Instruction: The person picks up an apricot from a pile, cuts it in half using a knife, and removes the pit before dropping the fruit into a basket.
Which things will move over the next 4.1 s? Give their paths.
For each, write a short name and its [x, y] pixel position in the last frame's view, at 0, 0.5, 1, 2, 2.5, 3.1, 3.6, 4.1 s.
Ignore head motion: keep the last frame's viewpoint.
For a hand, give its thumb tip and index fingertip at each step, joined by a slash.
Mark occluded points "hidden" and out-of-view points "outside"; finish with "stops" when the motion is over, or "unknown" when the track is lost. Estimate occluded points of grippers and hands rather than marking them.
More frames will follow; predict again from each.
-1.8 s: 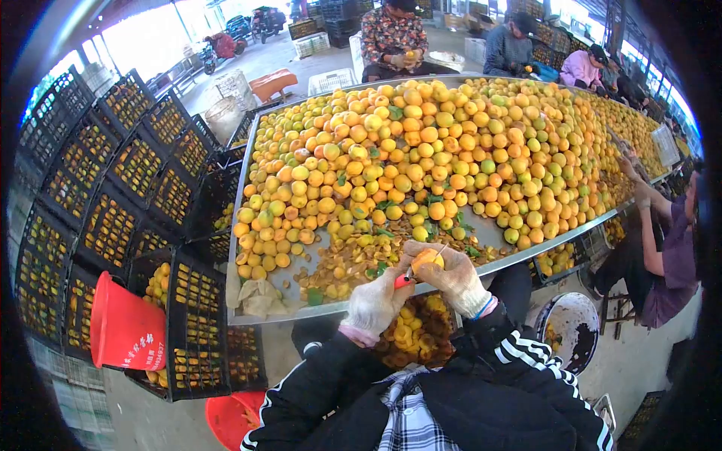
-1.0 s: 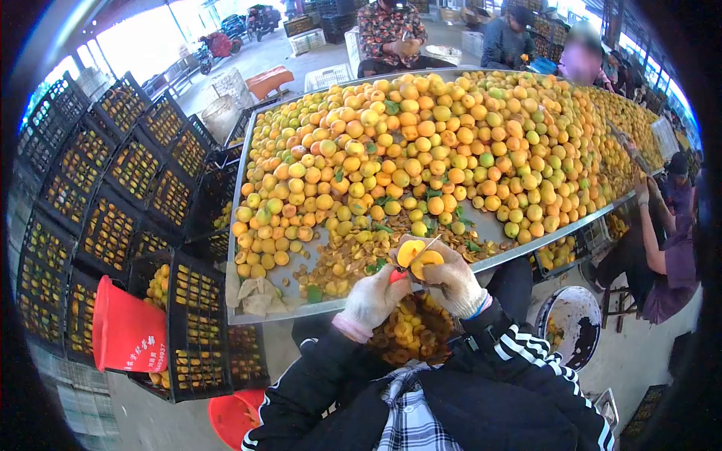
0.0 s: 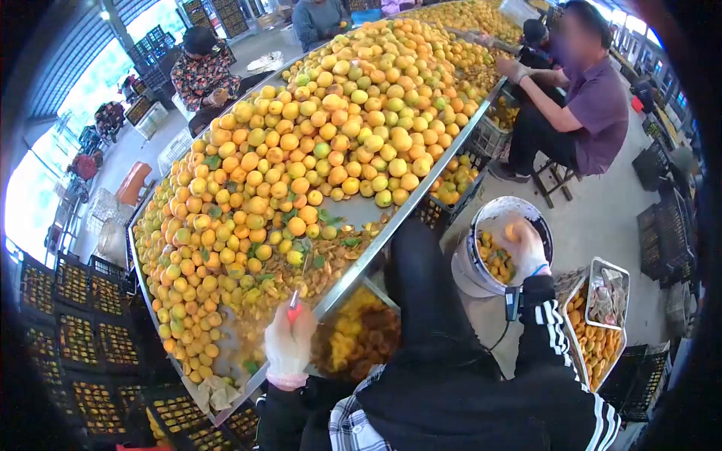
red-handled curved knife: [294, 301] [289, 311] [265, 327] [225, 337] [280, 330] [289, 331] [289, 327] [295, 333]
yellow-orange apricot: [513, 232] [294, 254] [262, 280] [286, 294] [287, 299] [283, 305] [284, 300] [280, 312]
left hand: [303, 311]/[302, 308] [301, 329]/[299, 325] [274, 345]/[282, 338] [242, 348]/[268, 350] [291, 349]/[296, 343] [299, 344]/[292, 343] [300, 338]/[293, 339] [305, 343]/[295, 347]
right hand: [508, 228]/[508, 215] [314, 231]/[276, 231] [274, 250]/[238, 280] [290, 248]/[263, 290] [290, 266]/[273, 291] [286, 286]/[276, 295] [279, 275]/[273, 293] [281, 280]/[262, 292]

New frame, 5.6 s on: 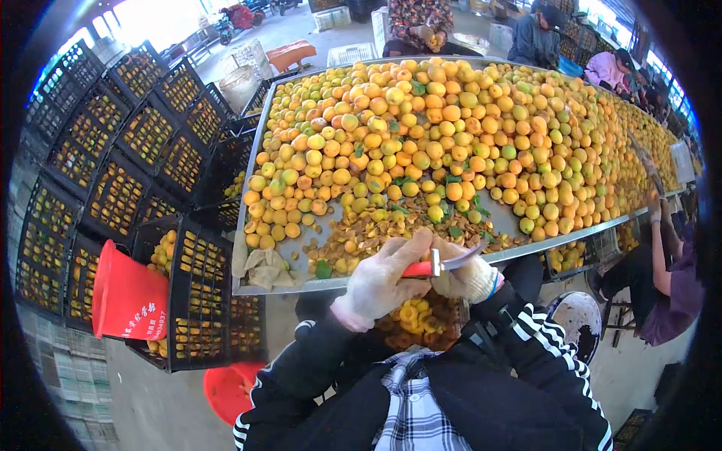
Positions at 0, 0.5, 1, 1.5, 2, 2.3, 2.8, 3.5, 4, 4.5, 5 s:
red-handled curved knife: [435, 266] [412, 224] [408, 241] [384, 223] [418, 234] [409, 240] [387, 217] [369, 226] [376, 240] [431, 254] [425, 268]
yellow-orange apricot: [430, 255] [424, 245] [416, 248] [424, 247] [425, 250] [423, 255] [424, 246] hidden hidden hidden hidden
orange blushed apricot: [453, 192] [453, 192] [453, 192] [453, 192] [453, 192] [453, 192] [453, 192] [453, 192] [443, 189] [451, 233] [442, 246]
left hand: [419, 279]/[419, 241] [415, 242]/[424, 248] [421, 256]/[408, 244] [404, 242]/[413, 241] [431, 258]/[423, 248] [422, 256]/[418, 242] [410, 232]/[415, 228] [379, 244]/[372, 239] [386, 257]/[382, 256] [432, 272]/[433, 272] [428, 281]/[417, 276]
right hand: [427, 277]/[416, 246] [426, 241]/[425, 233] [427, 241]/[416, 247] [447, 218]/[425, 246] [437, 248]/[420, 232] [428, 250]/[417, 233] [435, 223]/[412, 222] [437, 234]/[439, 224] [446, 186]/[445, 183] [477, 203]/[436, 216] [475, 209]/[427, 233]

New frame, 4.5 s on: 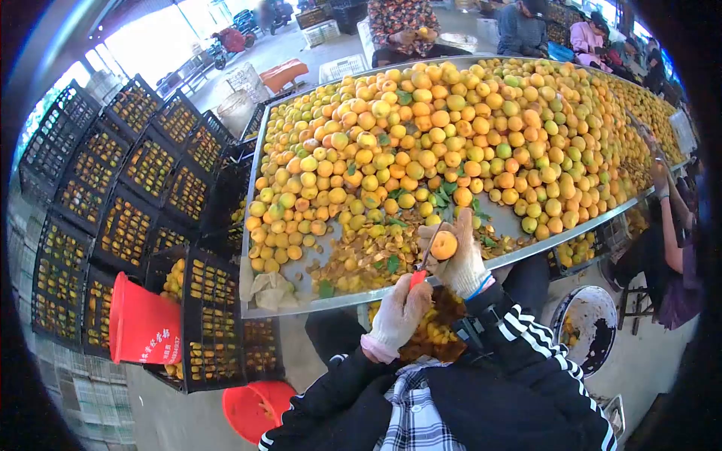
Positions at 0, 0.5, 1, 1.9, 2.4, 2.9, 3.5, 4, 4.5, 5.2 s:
red-handled curved knife: [422, 269] [419, 283] [409, 279] [410, 282] [388, 259] [404, 273] [379, 275] [345, 262] [345, 244] [385, 246]
orange blushed apricot: [443, 245] [433, 260] [423, 256] [424, 262] [422, 261] [455, 264] [444, 267] [414, 260] hidden hidden
left hand: [423, 288]/[426, 287] [422, 296]/[412, 291] [414, 292]/[404, 286] [414, 295]/[404, 289] [403, 282]/[404, 265] [409, 290]/[412, 279] [419, 288]/[428, 271] [388, 251]/[396, 239] [368, 254]/[374, 247] [397, 262]/[400, 260]
right hand: [467, 212]/[426, 230] [462, 219]/[418, 247] [407, 267]/[405, 238] [409, 271]/[409, 251] [429, 266]/[406, 252] [455, 259]/[433, 247] [446, 232]/[422, 256] [419, 232]/[399, 237] [426, 275]/[415, 268] [466, 196]/[463, 198]

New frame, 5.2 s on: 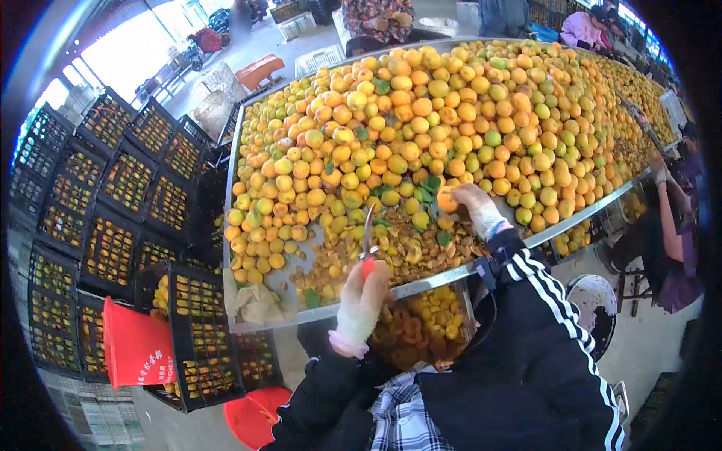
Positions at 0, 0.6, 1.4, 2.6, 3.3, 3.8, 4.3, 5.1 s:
red-handled curved knife: [367, 256] [404, 276] [403, 284] [396, 292] [392, 296] [370, 280] [345, 258] [320, 302]
large orange apricot: [448, 200] [430, 247] [420, 261] [408, 287] [410, 282] [405, 279] [376, 280] [406, 288]
left hand: [382, 274]/[384, 270] [405, 288]/[414, 298] [408, 297]/[403, 297] [404, 303]/[390, 289] [400, 308]/[391, 297] [383, 298]/[383, 295] [367, 280]/[372, 268] [363, 296]/[372, 285]
right hand: [455, 191]/[452, 192] [457, 212]/[418, 219] [455, 216]/[406, 229] [411, 272]/[390, 264] [393, 291]/[400, 255] [403, 284]/[395, 266] [408, 309]/[404, 277] [433, 245]/[388, 265]

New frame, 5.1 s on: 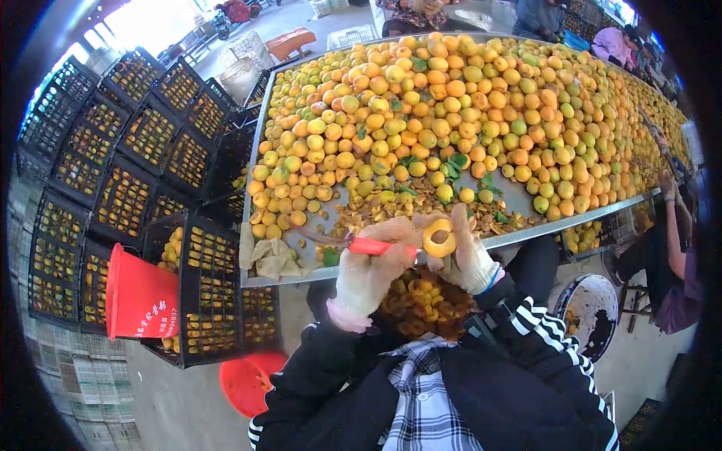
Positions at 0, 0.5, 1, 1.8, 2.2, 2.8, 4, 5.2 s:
red-handled curved knife: [354, 244] [371, 265] [405, 273] [328, 234] [337, 236] [422, 216] [379, 236] [360, 236]
large orange apricot: [439, 238] [429, 253] [423, 265] [415, 272] hidden hidden hidden hidden
small yellow-green apricot: [485, 196] [485, 196] [485, 196] [485, 196] [468, 200] [463, 209] hidden hidden
left hand: [398, 241]/[407, 232] [424, 268]/[426, 255] [426, 267]/[428, 250] [363, 221]/[362, 213] [377, 228]/[377, 221] [433, 238]/[435, 241] [390, 251]/[393, 250] [371, 249]/[373, 248]
right hand: [464, 205]/[419, 221] [433, 226]/[415, 231] [426, 217]/[409, 231] [411, 260]/[404, 262] [451, 203]/[458, 195] [472, 188]/[453, 194] [584, 245]/[595, 229] [403, 160]/[385, 160]

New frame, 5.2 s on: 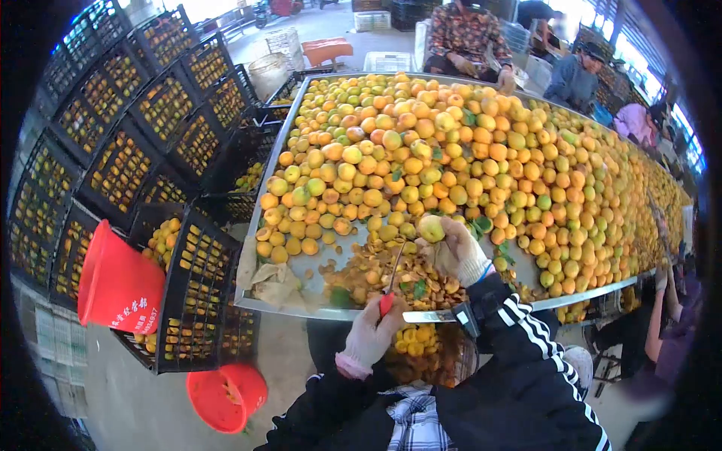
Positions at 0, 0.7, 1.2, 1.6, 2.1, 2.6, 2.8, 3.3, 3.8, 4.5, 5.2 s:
red-handled curved knife: [388, 292] [460, 310] [450, 312] [459, 301] [450, 312] [448, 312] [447, 314] [446, 320] [448, 320] [451, 316] [472, 315]
greenish-yellow apricot: [431, 229] [478, 284] [483, 293] [504, 288] [489, 303] [485, 296] [487, 297] [485, 303] [479, 303] [479, 298] [488, 290]
left hand: [398, 309]/[399, 306] [461, 325]/[455, 322] [453, 323]/[443, 316] [466, 314]/[454, 300] [458, 327]/[450, 311] [454, 329]/[445, 308] [450, 327]/[442, 302] [455, 332]/[445, 316] [456, 330]/[443, 320] [460, 329]/[450, 320] [475, 330]/[470, 347]
right hand: [445, 223]/[425, 216] [510, 262]/[467, 261] [517, 274]/[470, 270] [505, 290]/[479, 274] [496, 307]/[466, 280] [473, 312]/[467, 277] [468, 312]/[480, 266] [466, 316]/[476, 277] [462, 317]/[476, 278] [466, 315]/[475, 279] [475, 300]/[482, 275]

